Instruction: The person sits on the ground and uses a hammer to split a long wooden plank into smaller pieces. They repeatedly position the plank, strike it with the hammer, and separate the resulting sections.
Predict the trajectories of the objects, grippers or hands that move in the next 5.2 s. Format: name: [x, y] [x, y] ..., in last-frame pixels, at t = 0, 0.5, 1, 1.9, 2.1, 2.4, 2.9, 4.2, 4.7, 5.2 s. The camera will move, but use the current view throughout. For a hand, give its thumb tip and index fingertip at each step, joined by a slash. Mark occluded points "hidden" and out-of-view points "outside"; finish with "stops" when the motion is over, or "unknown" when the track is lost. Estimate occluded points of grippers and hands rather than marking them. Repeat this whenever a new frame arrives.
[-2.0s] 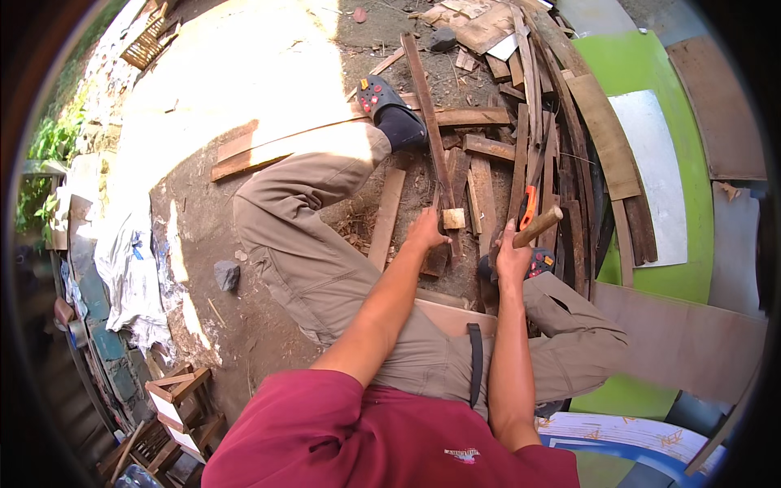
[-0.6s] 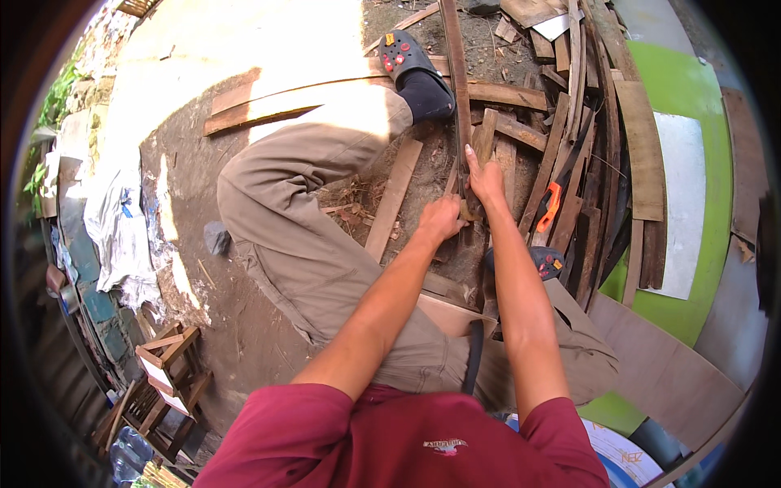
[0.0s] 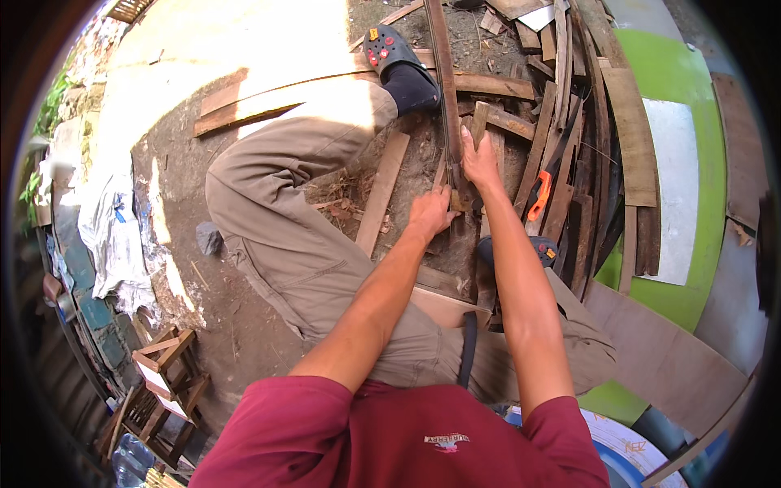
claw hammer with wooden handle: [473, 156] [482, 152] [470, 149] [455, 147] [453, 144] [456, 142] [458, 154] [458, 158] [459, 175] [467, 218]
left hand: [457, 213]/[446, 188] [464, 211]/[453, 186] [454, 212]/[443, 185] [430, 152]/[410, 147] [447, 136]/[423, 126] [507, 101]/[472, 67] [563, 107]/[509, 79] [536, 43]/[495, 38] [547, 47]/[501, 34] [569, 40]/[520, 32]
right hand: [463, 130]/[472, 134] [472, 125]/[477, 137] [460, 124]/[469, 131] [448, 140]/[464, 130] [447, 138]/[463, 130] [446, 131]/[462, 127] [464, 80]/[451, 100] [470, 91]/[457, 107] [473, 115]/[459, 128] [484, 205]/[470, 216]

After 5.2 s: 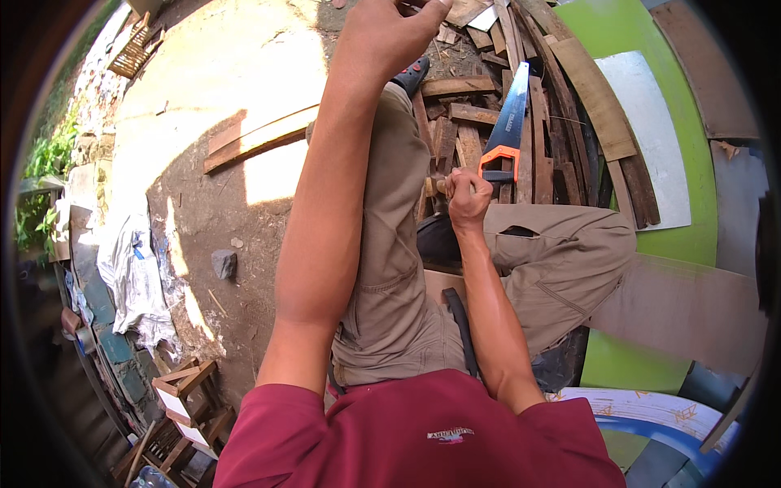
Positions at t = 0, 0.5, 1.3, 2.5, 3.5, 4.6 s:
claw hammer with wooden handle: [447, 187] [568, 193] [536, 191] [526, 212] [531, 224] [513, 218]
long dark wooden plank: [422, 122] [422, 122] [422, 122] [422, 122] [423, 104] [476, 74]
small pale wooden block: [432, 187] [432, 187] [432, 187] [422, 181] hidden [404, 190]
left hand: [446, 2]/[424, 15] [484, 110]/[485, 90] [449, 74]/[436, 37] [422, 177]/[417, 185] [439, 125]/[422, 133] [467, 109]/[448, 89]
right hand: [458, 171]/[449, 186] [651, 195]/[635, 221] [573, 143]/[571, 175] [555, 193]/[546, 201] [555, 220]/[541, 230] [524, 212]/[520, 222]

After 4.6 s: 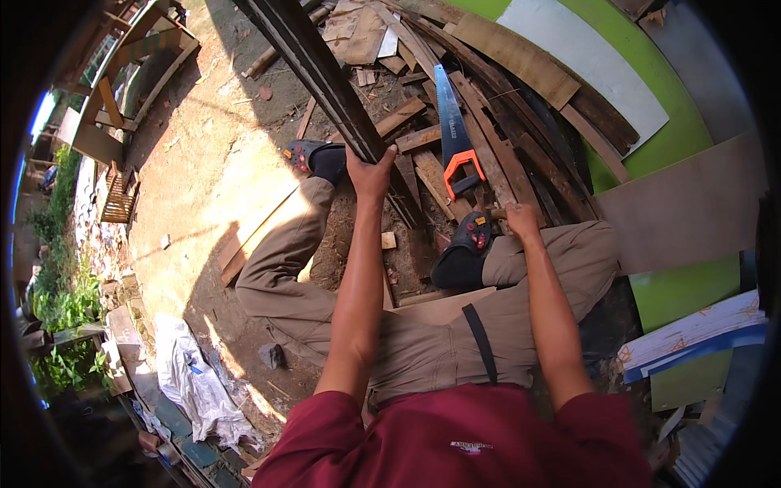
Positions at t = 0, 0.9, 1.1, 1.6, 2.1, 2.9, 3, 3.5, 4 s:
claw hammer with wooden handle: [500, 215] [495, 230] [483, 211] [428, 213] [425, 215] [427, 226] [430, 229] [424, 236] [420, 206]
long dark wooden plank: [360, 132] [344, 130] [332, 139] [325, 158] [337, 135] [349, 129] [353, 129] [328, 149] [327, 139]
left hand: [395, 149]/[371, 140] [357, 153]/[367, 149] [331, 158]/[357, 152] [313, 174]/[359, 168] [321, 154]/[362, 151] [332, 149]/[368, 146] [335, 151]/[372, 147] [309, 162]/[354, 158] [311, 157]/[354, 157]
right hand: [506, 204]/[509, 214] [489, 225]/[494, 234] [481, 217]/[486, 219] [423, 222]/[428, 216] [423, 224]/[430, 215] [429, 234]/[436, 231] [434, 236]/[438, 233] [418, 234]/[424, 231] [414, 217]/[420, 218]

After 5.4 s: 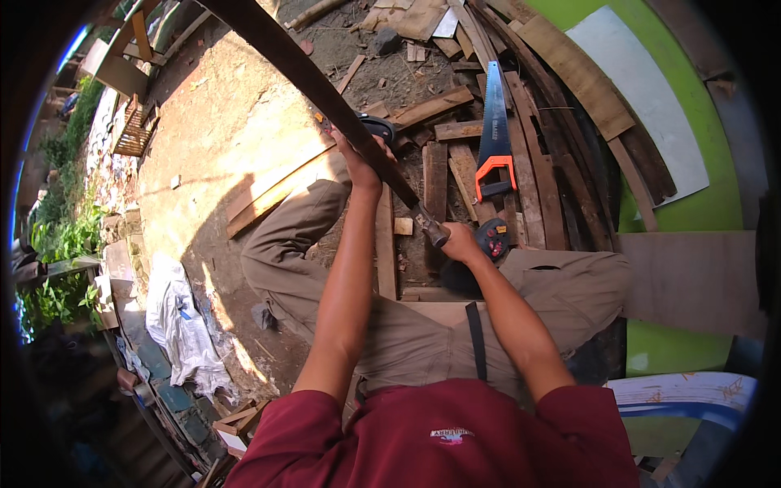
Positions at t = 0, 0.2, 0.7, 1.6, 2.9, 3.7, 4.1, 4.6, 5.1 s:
claw hammer with wooden handle: [438, 233] [435, 224] [510, 209] [575, 232] [592, 239] [528, 205] [499, 234] [480, 238] [477, 239]
long dark wooden plank: [351, 128] [343, 126] [331, 156] [347, 86] [559, 176] [472, 96] [406, 144] [408, 177] [416, 187]
left hand: [332, 135]/[375, 142] [327, 138]/[372, 140] [279, 139]/[308, 140] [251, 116]/[300, 70] [495, 188]/[497, 203] [438, 210]/[427, 174] [426, 195]/[420, 173] [423, 211]/[419, 201] [431, 222]/[427, 215]
right hand: [436, 238]/[442, 234] [434, 233]/[440, 231] [494, 195]/[490, 211] [618, 216]/[600, 199] [619, 204]/[610, 194] [499, 188]/[495, 190] [479, 228]/[480, 237] [462, 235]/[467, 244] [459, 235]/[464, 246]

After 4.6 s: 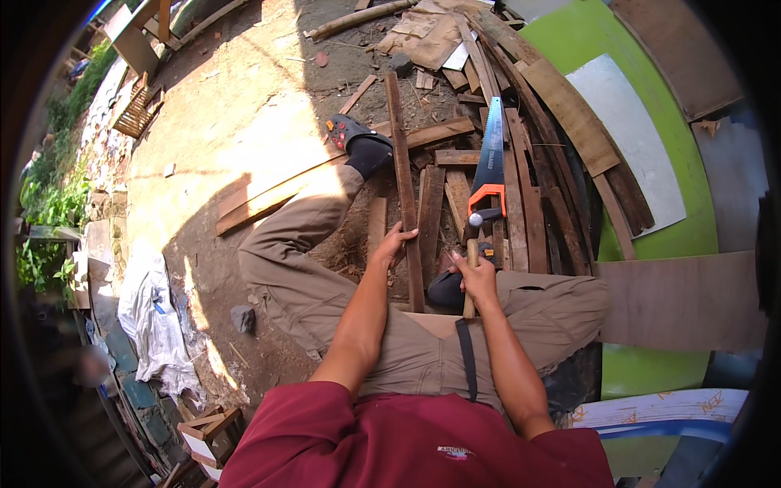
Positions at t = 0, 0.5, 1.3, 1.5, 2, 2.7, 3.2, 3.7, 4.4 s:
claw hammer with wooden handle: [472, 259] [469, 260] [466, 261] [465, 261] [456, 257] [455, 259] [456, 260] [466, 250] [429, 261]
long dark wooden plank: [406, 198] [411, 208] [414, 211] [407, 213] [414, 211] [417, 217] [414, 216] [410, 212] [407, 201]
left hand: [418, 231]/[414, 222] [423, 243]/[419, 236] [424, 236]/[406, 241] [426, 245]/[405, 242] [424, 256]/[403, 227] [438, 263]/[421, 237] [419, 249]/[409, 245] [415, 244]/[415, 240] [393, 228]/[386, 233]
right hand: [456, 254]/[459, 263] [453, 255]/[455, 265] [449, 259]/[454, 269] [450, 260]/[454, 271] [447, 261]/[449, 268] [446, 262]/[447, 264] [447, 264]/[450, 265] [452, 256]/[454, 252] [416, 270]/[422, 261]

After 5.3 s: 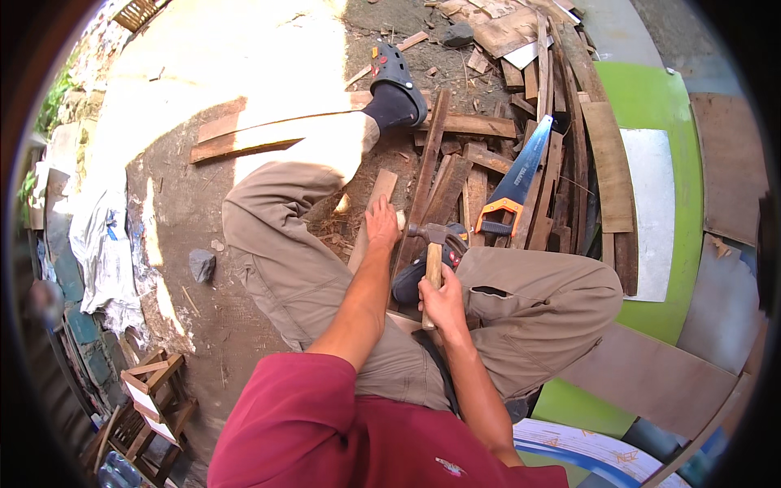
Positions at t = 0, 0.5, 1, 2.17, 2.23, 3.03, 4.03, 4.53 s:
claw hammer with wooden handle: [433, 266] [443, 266] [459, 220] [454, 157] [454, 156] [451, 139] [447, 131] [426, 162]
small pale wooden block: [399, 220] [420, 173] [429, 163] [430, 172] [430, 172] [431, 171] [424, 172] hidden
left hand: [394, 223]/[389, 208] [422, 187]/[409, 164] [430, 178]/[420, 148] [427, 186]/[425, 157] [427, 186]/[425, 157] [427, 182]/[422, 156] [426, 204]/[407, 181] [426, 213]/[407, 185]
right hand: [422, 282]/[426, 265] [429, 274]/[433, 261] [455, 238]/[463, 218] [458, 111]/[456, 127] [455, 108]/[454, 126] [447, 97]/[445, 106] [476, 74]/[453, 99] [436, 140]/[426, 160]

